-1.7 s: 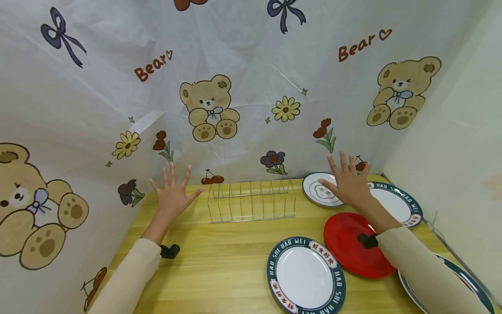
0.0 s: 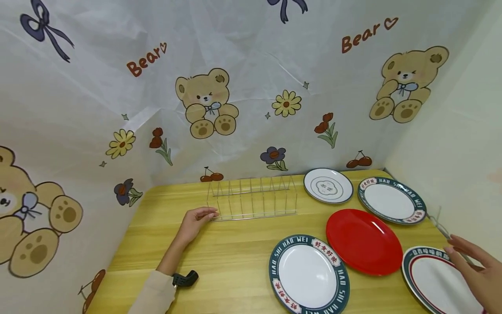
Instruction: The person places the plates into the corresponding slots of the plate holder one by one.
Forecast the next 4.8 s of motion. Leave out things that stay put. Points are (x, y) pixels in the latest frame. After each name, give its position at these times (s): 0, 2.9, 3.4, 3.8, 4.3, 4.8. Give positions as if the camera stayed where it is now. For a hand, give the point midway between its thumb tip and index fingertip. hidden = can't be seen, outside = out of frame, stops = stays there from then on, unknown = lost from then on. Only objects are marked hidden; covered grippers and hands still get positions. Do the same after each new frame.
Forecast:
white plate with green rim and red ring: (447, 283) hidden hidden hidden (377, 218) (325, 206)

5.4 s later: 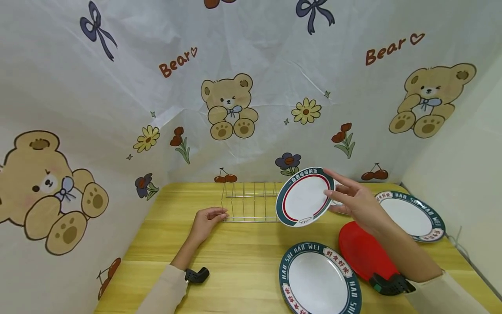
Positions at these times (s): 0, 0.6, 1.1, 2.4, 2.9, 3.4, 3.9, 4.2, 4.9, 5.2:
white plate with green rim and red ring: (305, 197) (276, 189) (265, 185) (244, 188) (240, 195) stops
right hand: (330, 180) (294, 172) (280, 169) (248, 170) (242, 176) (241, 174) (242, 172) (251, 175) (305, 190) (338, 196)

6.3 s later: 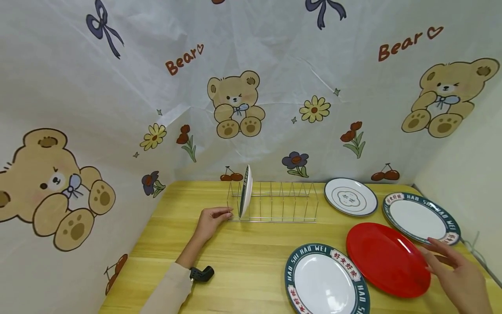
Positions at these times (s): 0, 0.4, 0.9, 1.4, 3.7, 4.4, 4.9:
red plate: (388, 259) (388, 259) (388, 259) (389, 263) (385, 261) (362, 233) (350, 215)
right hand: (432, 244) (446, 258) (439, 270) (422, 269) (439, 242) (417, 223) (391, 205)

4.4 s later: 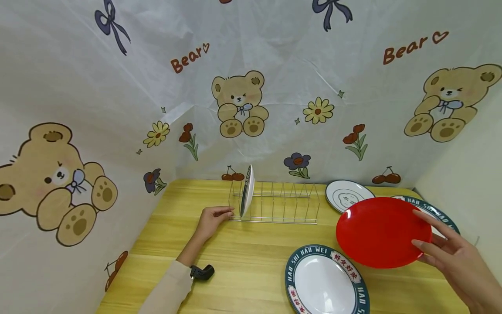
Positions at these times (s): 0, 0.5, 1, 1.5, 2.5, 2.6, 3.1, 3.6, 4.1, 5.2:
red plate: (384, 232) (357, 216) (335, 203) (316, 188) (280, 181) (278, 181) (272, 182) (265, 183) (263, 183) (258, 190)
right hand: (419, 226) (394, 207) (368, 191) (343, 174) (296, 165) (293, 165) (281, 166) (272, 167) (266, 167) (261, 173)

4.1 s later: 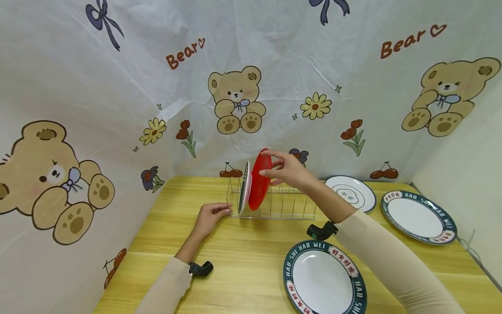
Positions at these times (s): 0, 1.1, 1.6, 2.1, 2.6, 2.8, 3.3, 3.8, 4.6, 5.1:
right hand: (264, 163) (259, 169) (277, 174) (301, 204) (317, 218) (320, 221) (323, 230) (323, 240) (326, 252) (327, 245)

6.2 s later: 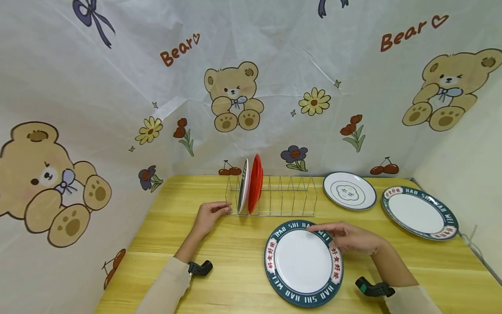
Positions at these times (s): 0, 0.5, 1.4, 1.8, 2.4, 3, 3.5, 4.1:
white plate with green lettered rim: (304, 263) (300, 257) (295, 229) (305, 210) (301, 182) (285, 176) (277, 176) (275, 174)
right hand: (323, 237) (321, 231) (325, 209) (338, 195) (327, 168) (303, 161) (288, 161) (285, 158)

